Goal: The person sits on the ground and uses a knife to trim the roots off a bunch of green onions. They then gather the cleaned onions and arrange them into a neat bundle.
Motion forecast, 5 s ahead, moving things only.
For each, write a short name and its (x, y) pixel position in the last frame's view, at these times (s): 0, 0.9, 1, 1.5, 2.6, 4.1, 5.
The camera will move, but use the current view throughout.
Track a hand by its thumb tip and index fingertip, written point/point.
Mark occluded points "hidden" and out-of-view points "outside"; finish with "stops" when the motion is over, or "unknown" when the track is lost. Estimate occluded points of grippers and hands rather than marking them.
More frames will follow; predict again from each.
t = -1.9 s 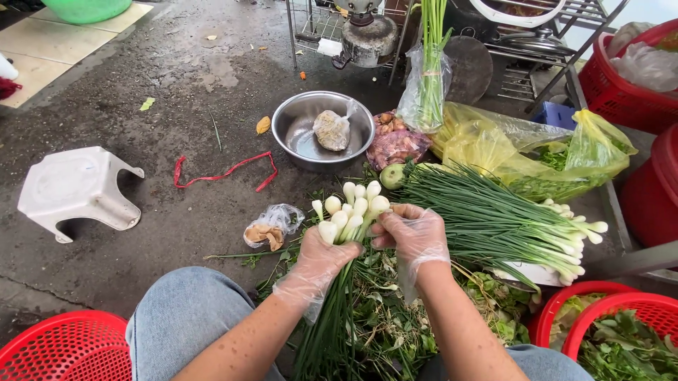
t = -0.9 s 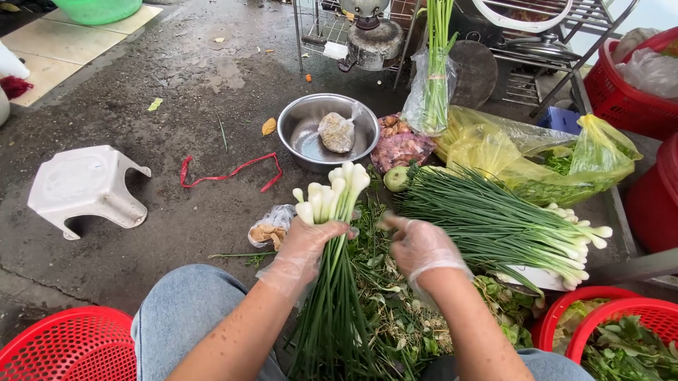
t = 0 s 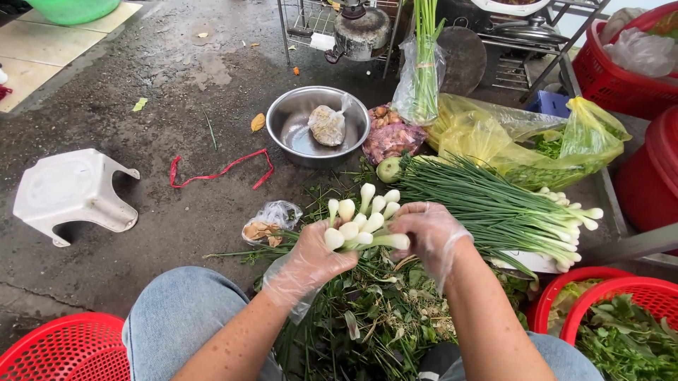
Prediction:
bunch of green onions: (341, 249) (342, 257) (345, 256) (346, 256) (354, 259) (338, 251) (317, 217)
left hand: (357, 255)/(361, 230) (364, 246)/(360, 209) (368, 247)/(361, 213) (354, 233)/(353, 211) (377, 258)/(374, 225) (358, 230)/(350, 198) (326, 192)/(319, 179)
right hand: (389, 227)/(386, 223) (361, 218)/(367, 217) (362, 218)/(367, 219) (381, 220)/(381, 206) (366, 207)/(370, 196) (348, 218)/(363, 221) (309, 262)/(338, 212)

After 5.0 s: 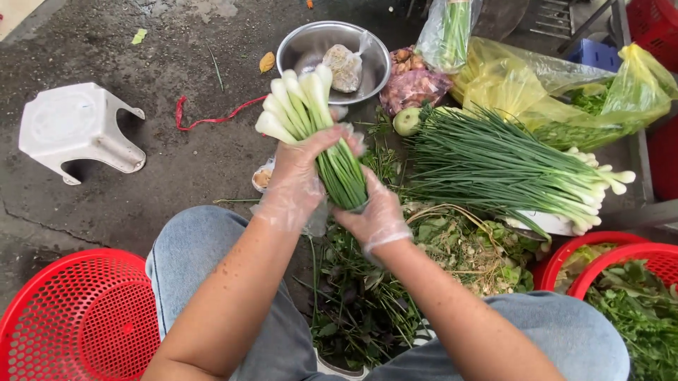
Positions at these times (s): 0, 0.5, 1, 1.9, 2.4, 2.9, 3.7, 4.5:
bunch of green onions: (334, 161) (275, 138) (243, 112) (274, 134) (257, 125) (276, 133) (285, 137) (220, 125)
left hand: (347, 132)/(338, 119) (253, 93)/(248, 88) (198, 68)/(190, 59) (267, 99)/(260, 84) (224, 90)/(215, 80) (257, 98)/(246, 74) (276, 114)/(265, 79) (146, 80)/(136, 71)
right hand: (324, 208)/(356, 157) (433, 145)/(437, 129) (377, 176)/(371, 173) (381, 168)/(374, 172) (449, 130)/(453, 118) (355, 184)/(352, 179) (343, 183)/(346, 177) (477, 128)/(480, 111)

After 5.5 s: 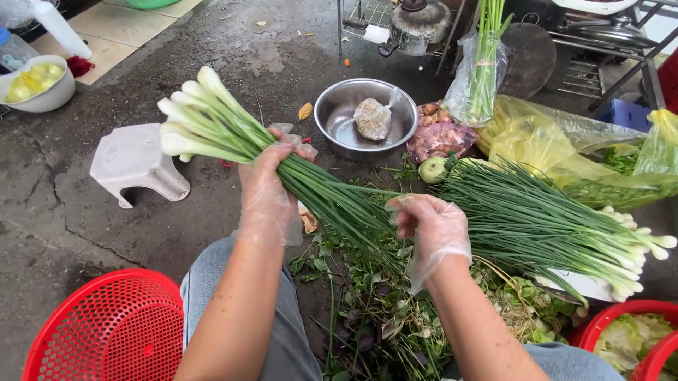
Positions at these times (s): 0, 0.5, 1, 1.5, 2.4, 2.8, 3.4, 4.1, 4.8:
bunch of green onions: (291, 169) (271, 166) (278, 163) (259, 177) (226, 190) (207, 207) (200, 232) (215, 222) (216, 208)
left hand: (293, 144)/(279, 131) (265, 140)/(249, 131) (272, 138)/(256, 128) (201, 140)/(199, 125) (182, 164)/(181, 139) (127, 174)/(118, 155) (113, 202)/(110, 180) (137, 186)/(136, 165) (142, 168)/(139, 149)
right hand: (401, 202)/(393, 200) (392, 210)/(391, 204) (407, 202)/(398, 203) (477, 178)/(479, 171) (397, 216)/(390, 215) (427, 208)/(423, 204) (339, 265)/(321, 239) (410, 204)/(406, 206) (363, 254)/(352, 240)

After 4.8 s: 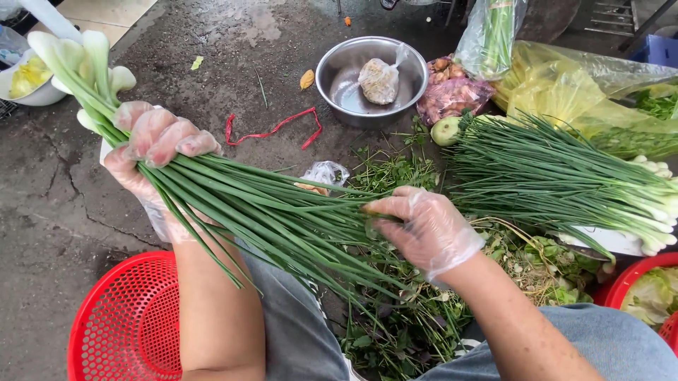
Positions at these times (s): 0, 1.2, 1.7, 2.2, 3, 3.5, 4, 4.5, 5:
bunch of green onions: (212, 188) (213, 187) (225, 185) (217, 183) (229, 181) (226, 189) (227, 188) (226, 189) (236, 174)
left hand: (129, 152)/(122, 131) (126, 151)/(117, 127) (142, 145)/(137, 127) (111, 147)/(102, 126) (141, 143)/(135, 124) (124, 148)/(114, 124) (124, 147)/(114, 126) (124, 148)/(115, 128) (135, 137)/(128, 118)
right hand: (372, 226)/(360, 212) (351, 228)/(354, 211) (368, 204)/(359, 212) (476, 158)/(481, 151) (364, 210)/(362, 219) (447, 159)/(439, 142) (394, 203)/(382, 199) (394, 215)/(386, 198) (442, 157)/(444, 156)

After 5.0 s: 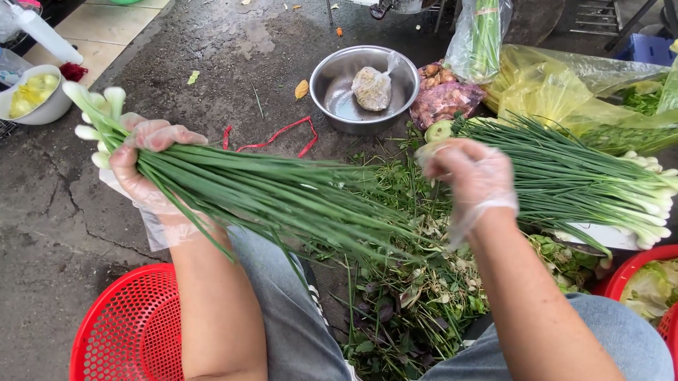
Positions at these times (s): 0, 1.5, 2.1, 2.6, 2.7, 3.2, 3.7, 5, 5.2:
bunch of green onions: (231, 182) (255, 169) (251, 169) (252, 169) (250, 169) (244, 169) (240, 170) (258, 160) (260, 161)
left hand: (132, 149)/(125, 131) (178, 132)/(182, 133) (173, 134)/(172, 127) (176, 134)/(176, 128) (172, 135)/(172, 130) (159, 137)/(163, 139) (158, 136)/(162, 139) (162, 135)/(173, 138) (160, 139)/(173, 142)
right hand: (429, 158)/(431, 156) (389, 176)/(388, 179) (461, 150)/(446, 135) (435, 155)/(422, 158) (443, 149)/(430, 151) (404, 147)/(379, 170) (402, 190)/(392, 184) (504, 153)/(501, 137) (435, 172)/(432, 163)

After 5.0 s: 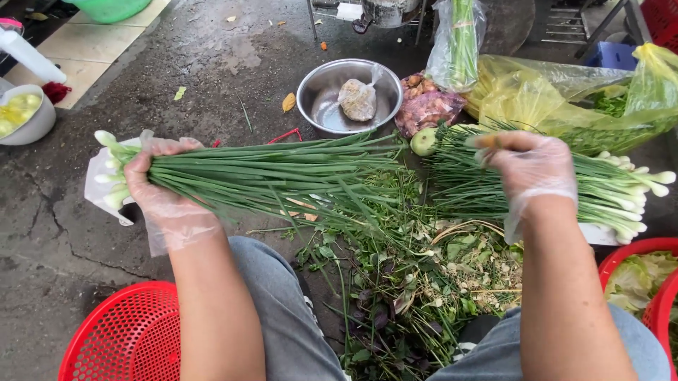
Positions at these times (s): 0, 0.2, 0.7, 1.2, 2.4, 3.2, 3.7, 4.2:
bunch of green onions: (244, 177) (245, 177) (251, 183) (253, 181) (258, 188) (251, 187) (243, 186) (246, 185)
left hand: (146, 156)/(157, 159) (144, 160)/(158, 162) (153, 158)/(171, 159) (155, 157)/(163, 164) (162, 155)/(172, 156) (154, 160)/(158, 153) (145, 162)/(147, 159) (148, 161)/(158, 156)
right hand: (476, 160)/(473, 145) (414, 181)/(411, 173) (387, 192)/(384, 183) (404, 180)/(398, 181) (420, 167)/(409, 171) (376, 205)/(379, 192) (410, 178)/(402, 174) (375, 204)/(377, 193)

